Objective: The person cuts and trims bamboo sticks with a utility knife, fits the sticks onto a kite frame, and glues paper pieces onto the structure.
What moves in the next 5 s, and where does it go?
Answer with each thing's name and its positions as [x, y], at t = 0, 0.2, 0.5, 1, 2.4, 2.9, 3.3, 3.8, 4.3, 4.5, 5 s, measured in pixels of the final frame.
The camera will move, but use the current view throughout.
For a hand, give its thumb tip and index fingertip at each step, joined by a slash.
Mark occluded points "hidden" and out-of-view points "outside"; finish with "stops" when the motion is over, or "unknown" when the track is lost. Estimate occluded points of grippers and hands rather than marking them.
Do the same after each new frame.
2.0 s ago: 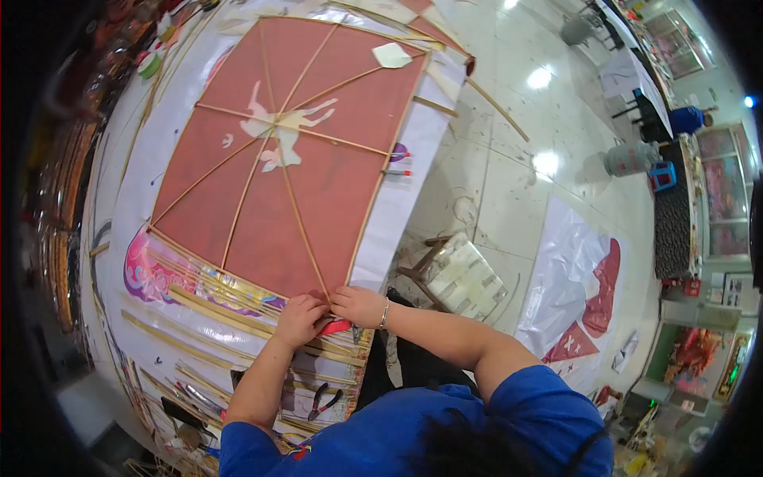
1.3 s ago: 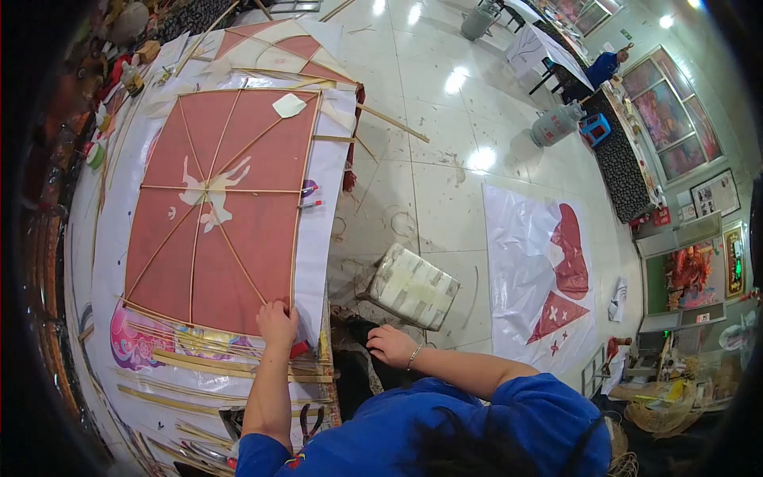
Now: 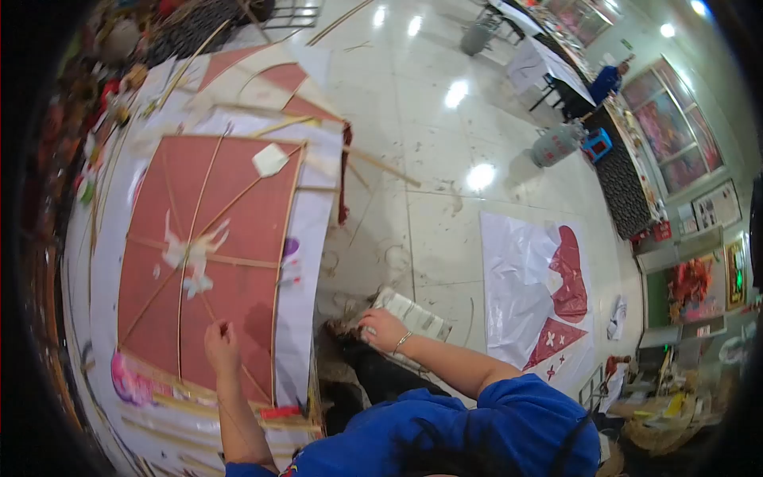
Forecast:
left hand: [230, 324]/[225, 321] [234, 264]/[230, 261] [253, 177]/[252, 167] [281, 138]/[282, 127] [291, 143]/[294, 142] [289, 147]/[293, 143] [255, 195]/[255, 183] [223, 376]/[219, 370] [238, 425]/[234, 419] [241, 413]/[239, 407] [257, 409]/[260, 403]
right hand: [366, 334]/[363, 326] [374, 308]/[372, 300] [376, 283]/[375, 276] [341, 172]/[345, 163] [307, 146]/[309, 145] [309, 145]/[309, 145] [335, 158]/[337, 151] [324, 287]/[324, 279] [298, 381]/[297, 375] [297, 402]/[294, 394] [274, 398]/[266, 397]

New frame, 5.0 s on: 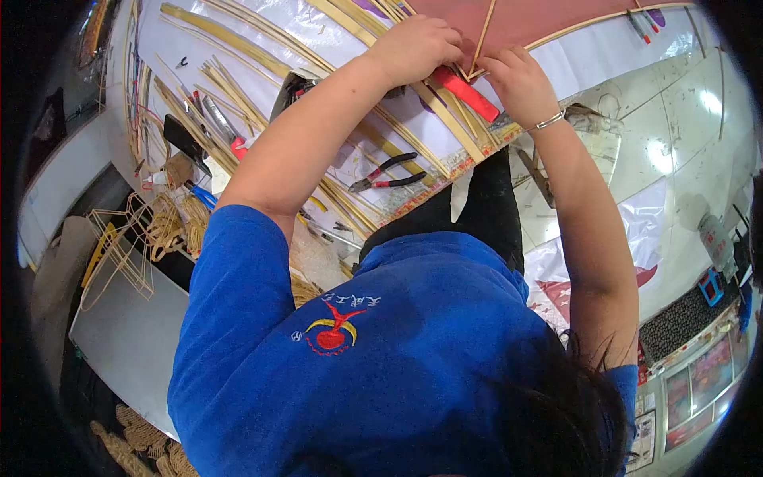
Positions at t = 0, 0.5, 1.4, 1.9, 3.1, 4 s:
metal spring clip: [501, 120] [501, 120] [509, 118] [492, 97] stops
left hand: [444, 62]/[455, 60] [444, 63]/[457, 60] [443, 64]/[462, 62] [450, 65]/[468, 63] [459, 67]/[476, 65] outside
right hand: [494, 75]/[484, 62] [494, 78]/[480, 68] [530, 125]/[521, 105] [507, 111]/[505, 103] [547, 144]/[547, 135] [635, 198]/[632, 191]

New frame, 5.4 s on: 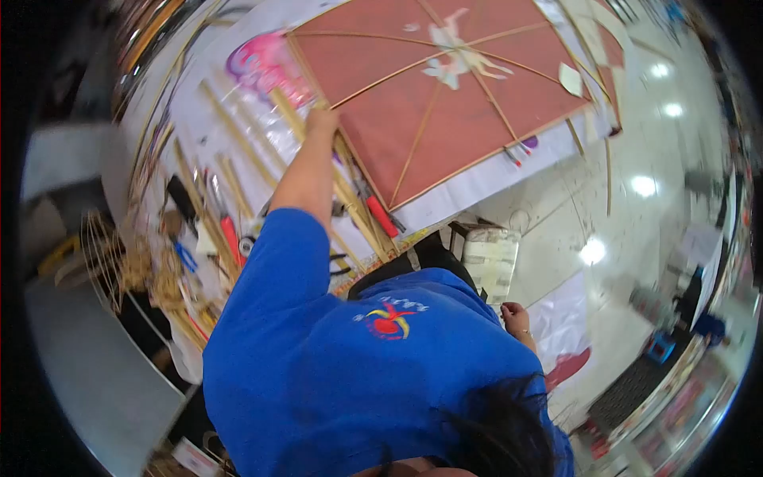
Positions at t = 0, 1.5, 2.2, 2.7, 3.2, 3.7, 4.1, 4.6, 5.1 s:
red kite with bamboo frame: [435, 83] [393, 65] [457, 104] [482, 123] [427, 84] stops
metal spring clip: [397, 223] hidden [572, 209] [575, 183] stops
left hand: [336, 113]/[328, 117] [323, 186]/[320, 183] [462, 190]/[461, 193] [482, 189]/[480, 193] [450, 187]/[450, 179] [439, 186]/[442, 180] [439, 187]/[440, 186] [438, 179]/[440, 179] [436, 174]/[438, 173]
right hand: [501, 306]/[502, 305] [500, 181]/[503, 163] [561, 143]/[560, 134] [523, 176]/[522, 164] [497, 185]/[497, 179] [497, 186]/[493, 176] [413, 189]/[409, 182] [307, 263]/[304, 258] [280, 237]/[283, 226]

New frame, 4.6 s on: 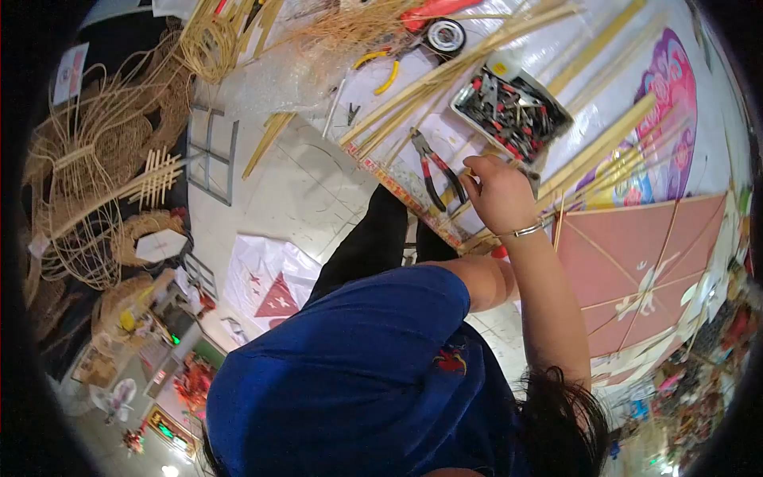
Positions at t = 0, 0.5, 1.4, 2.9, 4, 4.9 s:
white paper square: outside outside outside outside outside [582, 222]
left hand: [555, 298]/[553, 297] [560, 295]/[558, 293] [547, 298]/[551, 300] [546, 300]/[553, 300] [362, 29]/[353, 18] [549, 194]/[570, 200]
right hand: [466, 179]/[470, 168] [486, 109]/[503, 112] [526, 335]/[526, 332] [521, 330]/[516, 325] [469, 254]/[478, 250] [466, 364]/[474, 360]

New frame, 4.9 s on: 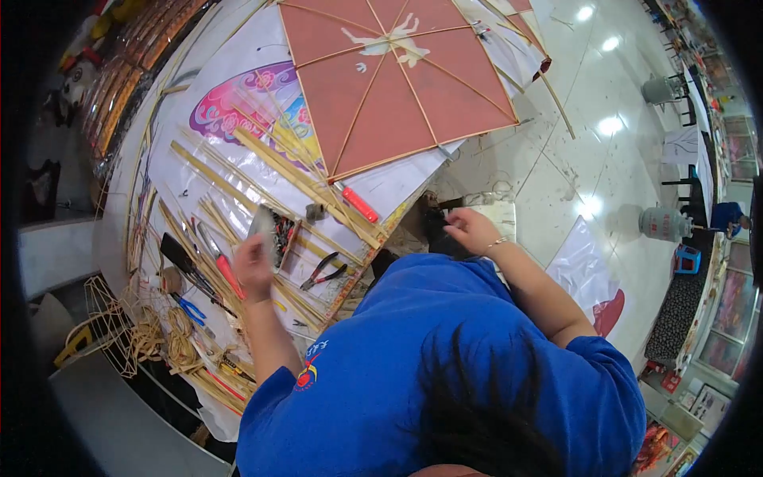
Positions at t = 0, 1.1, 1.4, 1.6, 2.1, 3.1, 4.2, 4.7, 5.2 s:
red kite with bamboo frame: [393, 72] [393, 72] [393, 72] [393, 72] [393, 72] [407, 66] [415, 63] stops
white paper square: [262, 229] [528, 154] [539, 144] [532, 123] [526, 112] [549, 120] [535, 120] [540, 107] [534, 105]
left hand: [261, 247]/[257, 240] [513, 125]/[510, 122] [521, 112]/[519, 110] [520, 116]/[519, 113] [510, 115]/[511, 112] [515, 109]/[518, 111] [516, 110]/[519, 107] [511, 104]/[515, 105] [508, 105]/[511, 107]
right hand: [449, 231]/[452, 220] [534, 157]/[533, 158] [545, 150]/[543, 146] [535, 134]/[531, 133] [528, 120]/[522, 122] [548, 133]/[553, 128] [527, 133]/[528, 125] [530, 125]/[534, 118] [526, 125]/[524, 122]

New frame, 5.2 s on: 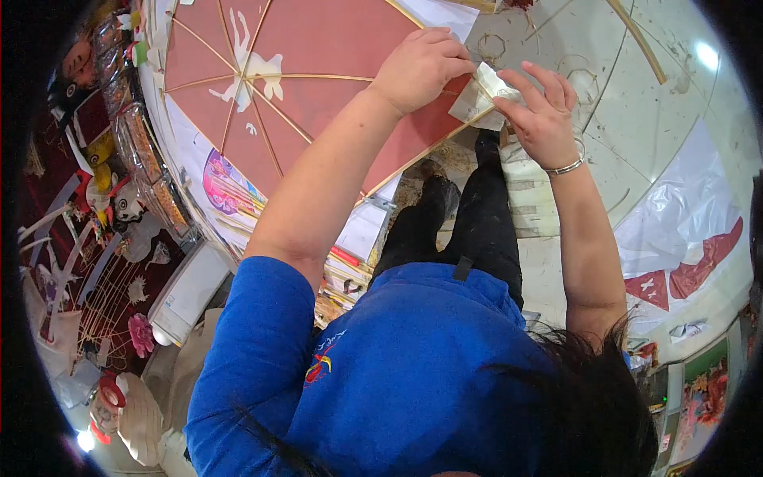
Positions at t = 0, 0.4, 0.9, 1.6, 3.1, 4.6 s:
red kite with bamboo frame: [280, 86] [280, 87] [278, 89] [286, 95] [295, 103] [295, 103]
small white glue bottle: hidden hidden hidden hidden [287, 299] [510, 148]
left hand: [453, 71]/[468, 67] [454, 72]/[468, 67] [453, 75]/[464, 65] [453, 73]/[467, 68] [368, 301]/[368, 294] [423, 268]/[425, 261]
right hand: [509, 110]/[503, 104] [509, 109]/[508, 99] [509, 115]/[508, 105] [507, 113]/[499, 103] [309, 263]/[300, 258] [505, 152]/[516, 135]

